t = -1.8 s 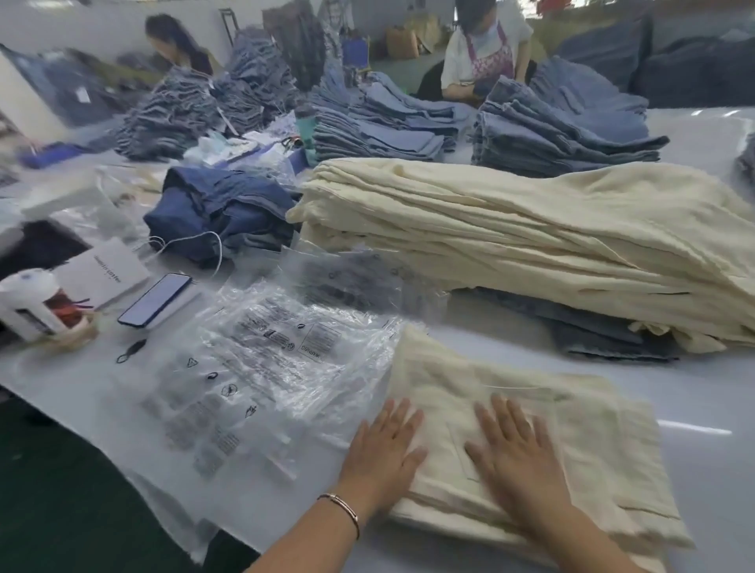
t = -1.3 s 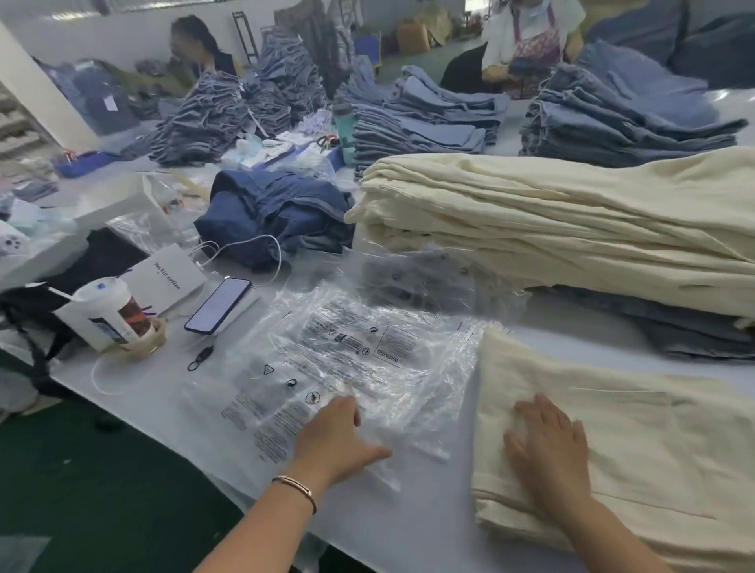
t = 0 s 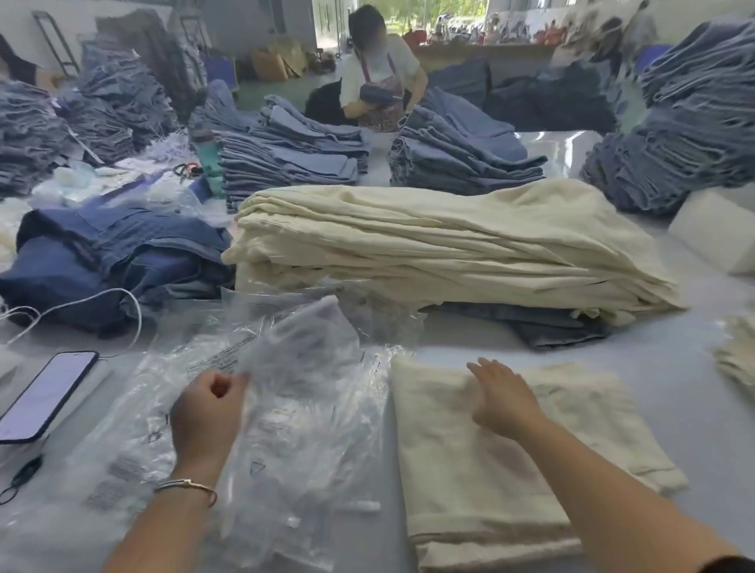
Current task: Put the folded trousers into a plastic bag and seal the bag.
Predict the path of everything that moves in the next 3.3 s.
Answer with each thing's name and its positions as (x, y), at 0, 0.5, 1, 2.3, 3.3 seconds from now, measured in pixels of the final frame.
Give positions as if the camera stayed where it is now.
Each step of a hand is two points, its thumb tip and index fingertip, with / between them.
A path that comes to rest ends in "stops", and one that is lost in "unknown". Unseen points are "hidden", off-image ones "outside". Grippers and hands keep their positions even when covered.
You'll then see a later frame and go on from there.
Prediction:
beige trousers: (519, 461) (502, 458) (522, 460) (456, 442) (450, 493)
clear printed plastic bag: (289, 413) (332, 381) (315, 387) (304, 457) (298, 424)
left hand: (245, 371)/(237, 395) (418, 393)/(407, 400) (372, 402)/(368, 404) (432, 521)/(443, 513) (342, 359)/(324, 398)
right hand: (479, 404)/(471, 358) (480, 416)/(492, 387) (551, 564)/(478, 456) (481, 462)/(447, 393) (463, 539)/(392, 499)

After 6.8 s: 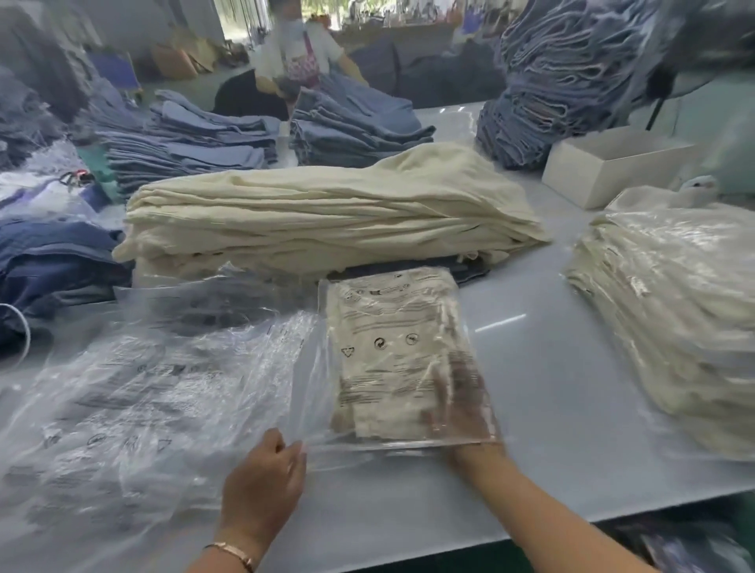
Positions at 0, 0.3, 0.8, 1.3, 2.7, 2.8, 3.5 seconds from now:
beige trousers: (399, 354) (401, 362) (403, 367) (403, 367) (388, 374) (392, 374) (391, 387)
clear printed plastic bag: (392, 360) (400, 371) (393, 379) (377, 385) (397, 396) (400, 396) (383, 395)
left hand: (307, 452)/(299, 472) (292, 466)/(304, 442) (285, 491)/(280, 473) (257, 484)/(259, 488) (444, 475)/(457, 491) (382, 486)/(397, 501) (348, 429)/(314, 432)
right hand: (433, 403)/(450, 362) (449, 468)/(439, 415) (418, 518)/(408, 523) (390, 460)/(378, 477) (513, 466)/(518, 488) (522, 462)/(526, 484) (427, 408)/(443, 409)

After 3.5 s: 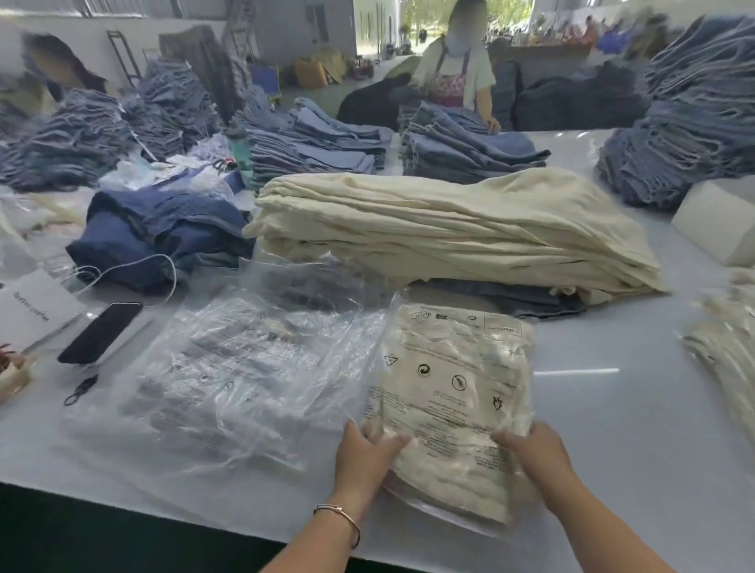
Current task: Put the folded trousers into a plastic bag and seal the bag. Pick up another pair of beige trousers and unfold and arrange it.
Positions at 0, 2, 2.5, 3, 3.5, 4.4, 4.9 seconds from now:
beige trousers: (454, 404) hidden (583, 389) outside outside hidden hidden
clear printed plastic bag: (448, 408) hidden (611, 379) outside outside hidden hidden
beige trousers: (448, 198) (448, 198) (448, 198) (448, 198) (448, 198) (448, 198) (422, 205)

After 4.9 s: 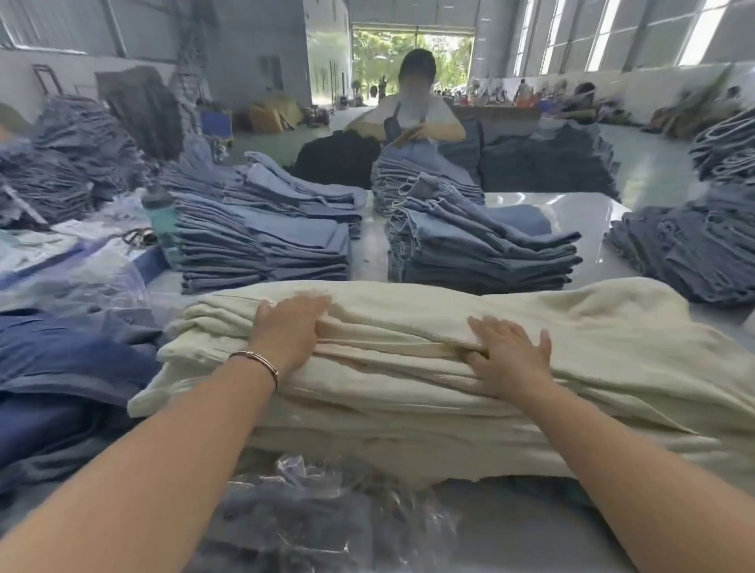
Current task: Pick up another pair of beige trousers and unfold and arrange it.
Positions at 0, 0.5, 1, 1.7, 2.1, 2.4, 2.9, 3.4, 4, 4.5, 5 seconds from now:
beige trousers: (436, 317) (442, 321) (435, 356) (488, 537) (480, 521) (383, 560) (355, 561) outside outside outside outside
left hand: (300, 319)/(329, 294) (336, 359)/(311, 299) outside/(26, 464) outside outside outside outside outside outside outside outside
right hand: (471, 347)/(471, 314) (550, 324)/(579, 334) outside outside outside unknown

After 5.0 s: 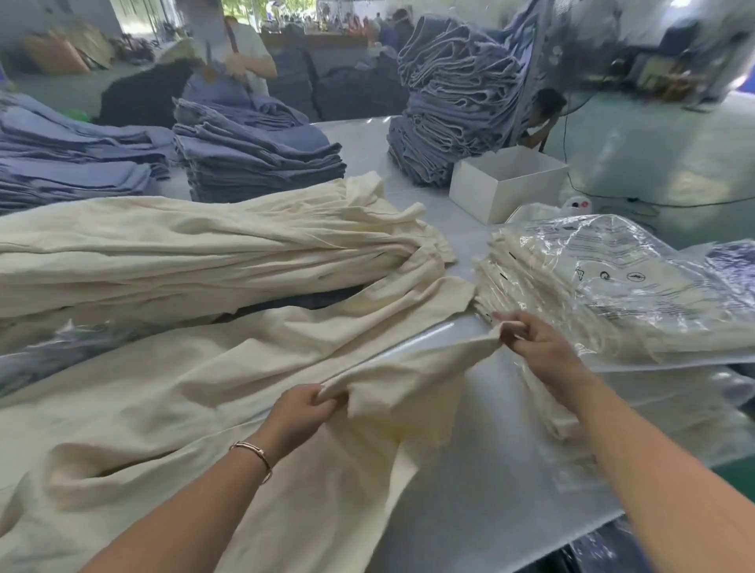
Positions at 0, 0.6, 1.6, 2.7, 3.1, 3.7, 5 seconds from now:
beige trousers: (224, 425) (267, 415) (258, 421) (298, 373) (303, 372) (300, 374) (275, 401)
left hand: (343, 392)/(321, 414) (367, 380)/(359, 384) (283, 435)/(260, 403) (283, 405)/(290, 398) (277, 394)/(281, 401) (303, 399)/(301, 392) (264, 377)/(245, 358)
right hand: (503, 338)/(496, 332) (481, 301)/(489, 271) (506, 407)/(507, 377) (434, 315)/(458, 309) (429, 316)/(466, 299) (466, 279)/(461, 269) (390, 274)/(393, 259)

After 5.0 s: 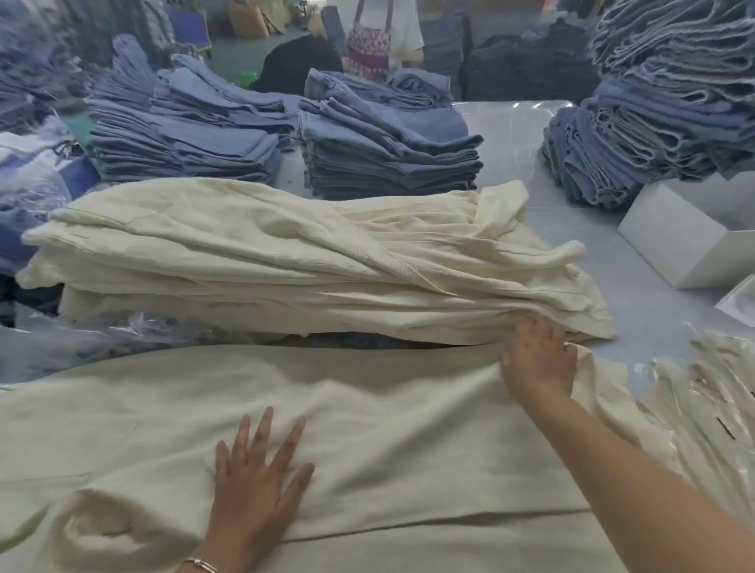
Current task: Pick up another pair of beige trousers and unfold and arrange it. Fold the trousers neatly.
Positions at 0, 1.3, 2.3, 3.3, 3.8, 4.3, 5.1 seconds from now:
beige trousers: (319, 473) (198, 485) (114, 484) outside outside (38, 545) (28, 510)
left hand: (306, 462)/(296, 413) outside outside outside outside outside outside
right hand: (511, 346)/(520, 325) (257, 407)/(274, 371) (279, 321)/(283, 322) outside outside (67, 341)/(48, 345) outside/(14, 348)

